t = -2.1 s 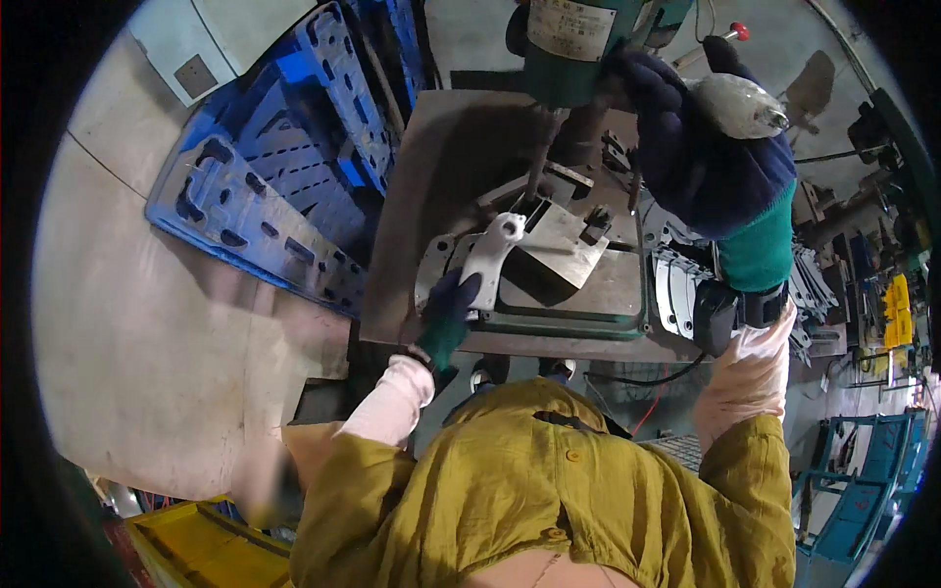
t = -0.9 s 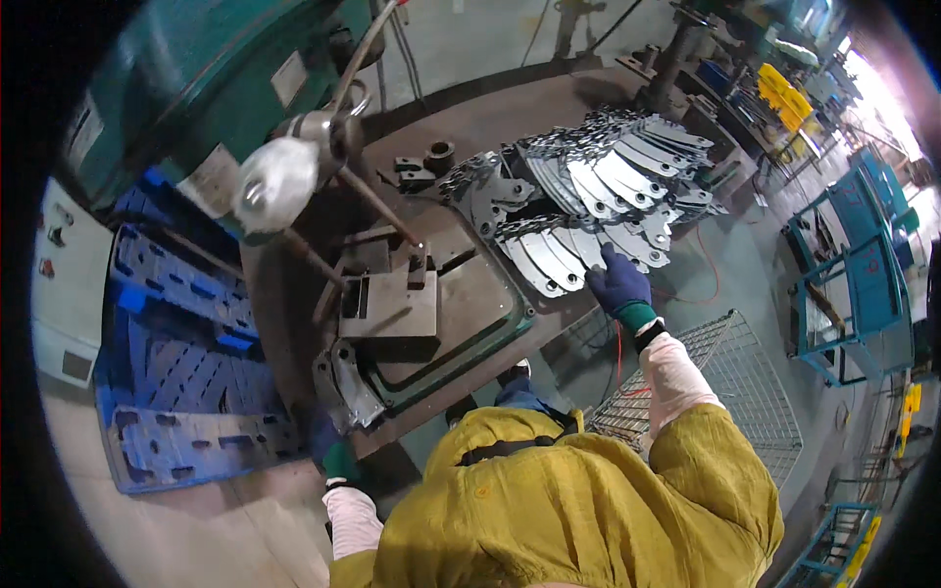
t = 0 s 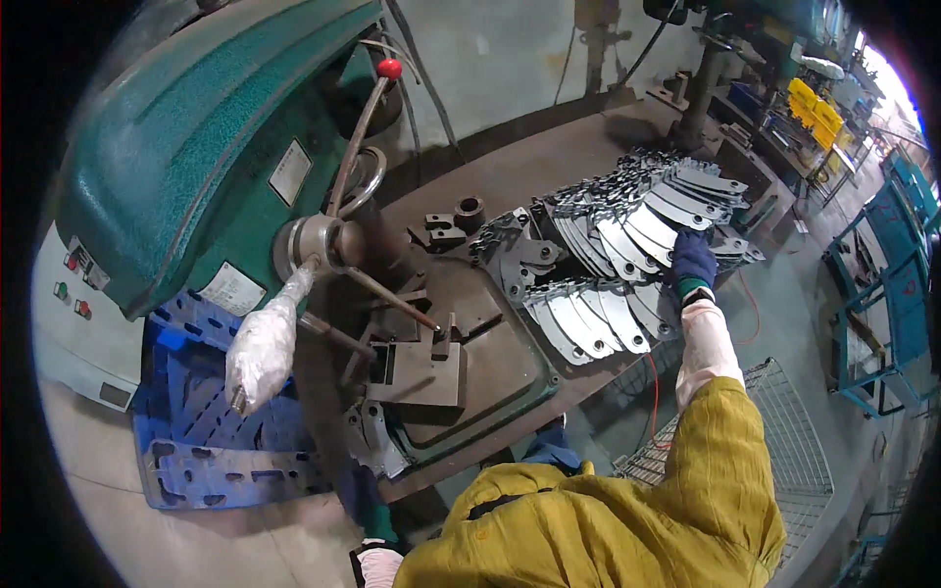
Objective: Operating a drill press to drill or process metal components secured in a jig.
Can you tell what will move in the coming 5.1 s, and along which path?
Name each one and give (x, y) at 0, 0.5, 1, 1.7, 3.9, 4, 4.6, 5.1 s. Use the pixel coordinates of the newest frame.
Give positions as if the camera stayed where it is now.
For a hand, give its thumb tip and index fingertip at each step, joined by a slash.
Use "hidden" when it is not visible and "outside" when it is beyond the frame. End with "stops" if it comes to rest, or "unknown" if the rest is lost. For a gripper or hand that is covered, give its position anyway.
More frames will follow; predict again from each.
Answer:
drill press feed handle with white-wrapped grip: (268, 345) (268, 345) (268, 345) (286, 313) (408, 267) (410, 266) (431, 187) (407, 284)
curved steel plate with holes: (657, 231) (661, 255) (500, 408) (390, 384) (387, 383) (387, 382) (390, 384) (391, 376)
left hand: (361, 467)/(350, 464) (375, 448)/(367, 439) (484, 433)/(465, 396) (400, 398)/(404, 393) (401, 399)/(405, 392) (399, 397)/(406, 392) (396, 395)/(407, 399) (402, 389)/(397, 394)
right hand: (679, 248)/(683, 231) (688, 245)/(691, 239) (530, 376)/(527, 365) (301, 229)/(256, 333) (403, 282)/(402, 258) (404, 278)/(401, 252) (404, 197)/(405, 177) (402, 315)/(401, 305)

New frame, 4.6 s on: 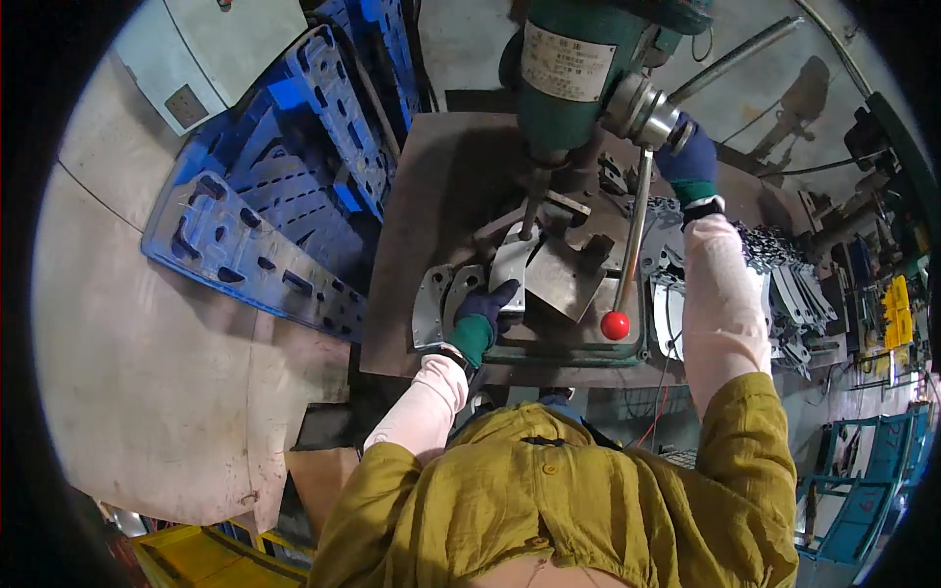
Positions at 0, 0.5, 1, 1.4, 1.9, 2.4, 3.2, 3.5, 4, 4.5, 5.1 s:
drill press feed handle with white-wrapped grip: (676, 140) (623, 193) (674, 209) (682, 202) (702, 150) (702, 150) (702, 150) (702, 150) (723, 149) (725, 154) (622, 212)
curved steel plate with holes: (510, 266) (505, 261) (503, 283) (411, 309) (423, 304) stops
curved steel plate with holes: hidden hidden hidden hidden (766, 303) (758, 296) (610, 349) (547, 317) (507, 271) stops
left hand: (506, 280)/(505, 290) (507, 279)/(487, 281) (494, 300)/(492, 297) (400, 325)/(399, 323) (415, 323)/(401, 313) (403, 311)/(383, 299) (559, 347)/(561, 325) (518, 353)/(522, 336) (503, 285)/(503, 287) stops
right hand: (645, 129)/(654, 115) (596, 215)/(592, 206) (672, 144)/(615, 154) (680, 123)/(602, 139) (703, 283)/(727, 267) (730, 321)/(758, 302) (661, 343)/(651, 312) (642, 248)/(612, 240) (749, 129)/(661, 125) (710, 103)/(642, 104) (589, 228)/(583, 214)

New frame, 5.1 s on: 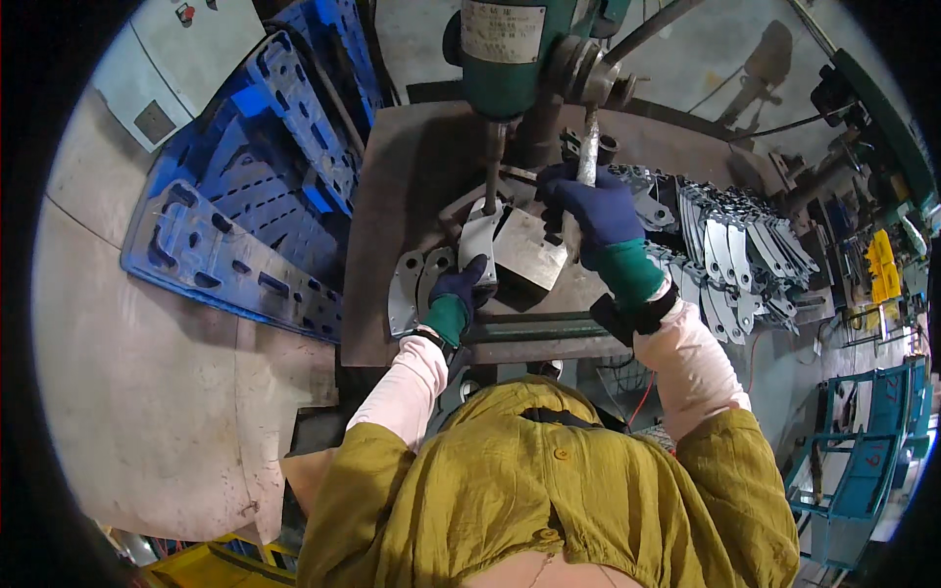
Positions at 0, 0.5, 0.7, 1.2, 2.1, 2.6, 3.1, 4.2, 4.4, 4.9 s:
drill press feed handle with white-wrapped grip: (585, 173) (585, 159) (595, 156) (600, 153) (625, 103) (574, 153) (629, 145) (620, 81) stops
curved steel plate with holes: (478, 241) (474, 243) (481, 240) (481, 240) (477, 243) (467, 240) (477, 243) (441, 287) stops
left hand: (478, 257)/(477, 264) (477, 274)/(472, 270) (488, 261)/(479, 266) (480, 260)/(480, 263) (475, 261)/(473, 266) (460, 265)/(455, 268) (468, 255)/(468, 261) (399, 312)/(386, 308) (382, 316)/(367, 300) (375, 322)/(368, 309)
right hand: (554, 192)/(547, 180) (566, 171)/(568, 164) (572, 164)/(580, 156) (577, 159)/(591, 144) (603, 95)/(614, 92) (548, 177)/(545, 174) (627, 83)/(565, 90) (718, 262)/(745, 252) (707, 278)/(744, 256) (728, 282)/(736, 267)

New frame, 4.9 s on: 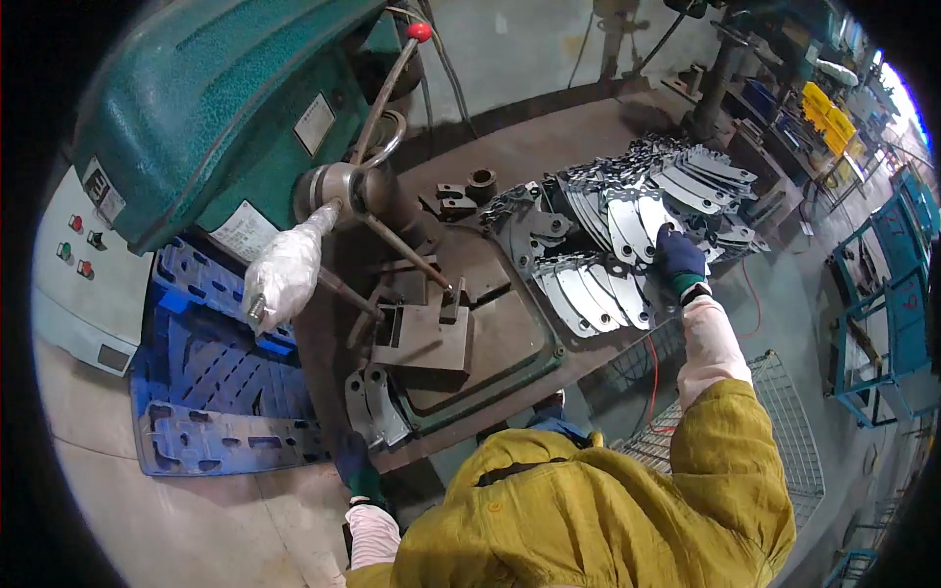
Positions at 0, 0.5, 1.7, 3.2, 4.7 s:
drill press feed handle with white-wrapped grip: (287, 272) (287, 272) (439, 127) (455, 225) (458, 202)
curved steel plate with holes: (657, 222) (662, 227) (391, 358) (395, 342) (393, 348)
left hand: (357, 439)/(348, 430) (372, 397)/(357, 377) (399, 368)/(414, 374) (418, 366)/(406, 361) (407, 357)/(411, 357)
right hand: (664, 248)/(666, 226) (700, 231)/(706, 224) (327, 169)/(266, 276) (410, 280)/(406, 269) (432, 222)/(430, 203)

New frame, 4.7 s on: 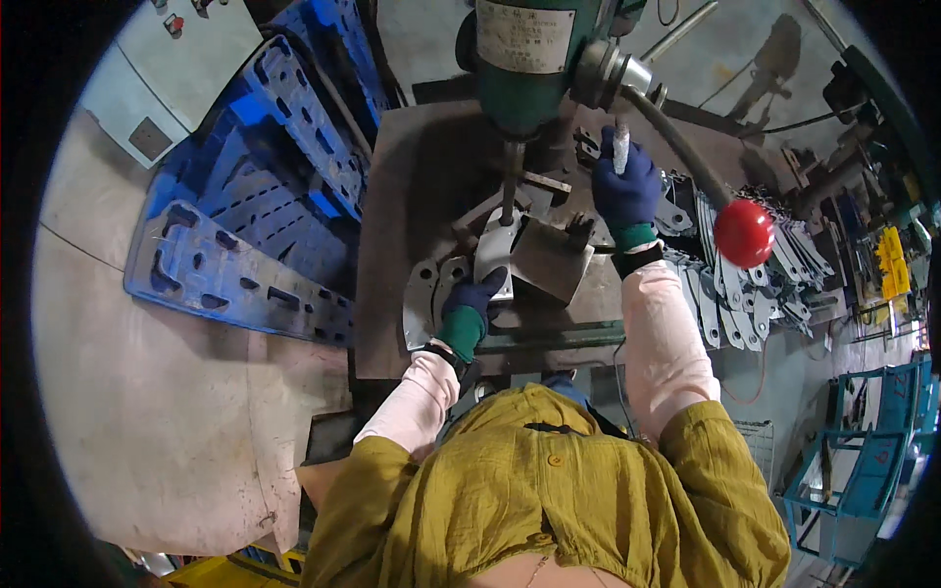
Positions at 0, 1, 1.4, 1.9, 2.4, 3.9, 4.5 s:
drill press feed handle with white-wrapped grip: (620, 151) (596, 167) (657, 184) (712, 107) (701, 108) stops
curved steel plate with holes: (494, 253) (482, 253) (490, 258) (408, 304) (416, 305) stops
curved steel plate with holes: hidden hidden hidden hidden hidden (693, 314) (511, 284)
left hand: (499, 269)/(496, 271) (487, 276)/(464, 279) (486, 268)/(478, 270) (402, 323)/(383, 323) (405, 331)/(384, 322) (531, 325)/(524, 292) (500, 319)/(491, 309)
right hand: (608, 155)/(614, 138) (569, 194)/(563, 187) (654, 110)/(567, 117) (698, 53)/(598, 50) (747, 207)/(726, 210) (717, 296)/(708, 299) (670, 182)/(611, 190)

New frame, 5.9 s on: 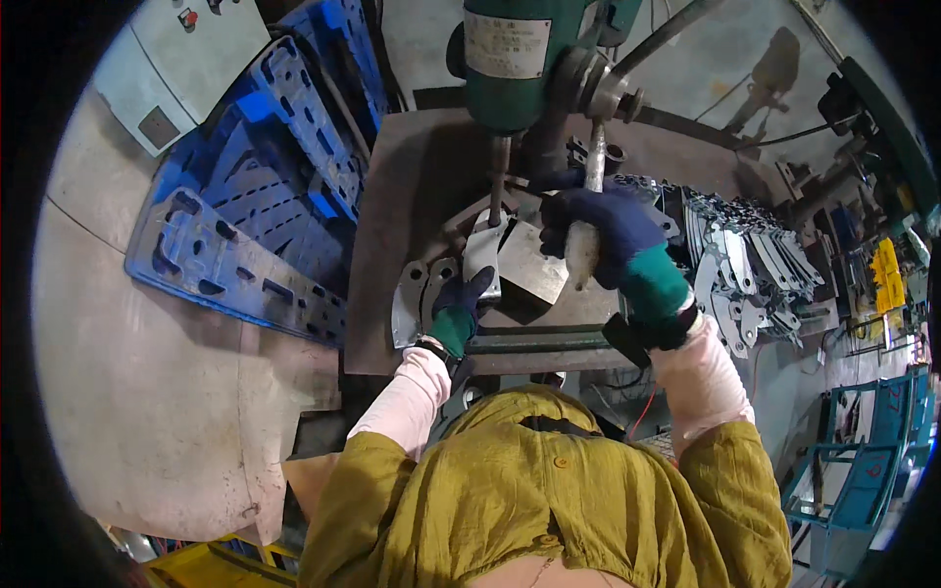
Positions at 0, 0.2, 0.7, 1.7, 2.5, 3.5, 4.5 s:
drill press feed handle with white-wrapped grip: (591, 191) (601, 176) (600, 167) (609, 157) (609, 151) (662, 120) (626, 84)
curved steel plate with holes: (482, 253) (487, 251) (484, 252) (482, 255) (481, 254) (425, 308) (439, 302)
left hand: (486, 269)/(482, 275) (488, 268)/(480, 280) (483, 269)/(481, 275) (486, 274)/(481, 279) (487, 269)/(477, 281) (415, 330)/(415, 329) (429, 330)/(418, 309)
right hand: (571, 199)/(549, 185) (568, 188)/(562, 178) (575, 170)/(580, 162) (586, 158)/(598, 142) (585, 156)/(586, 149) (652, 71)/(556, 69) (742, 289)/(719, 283)

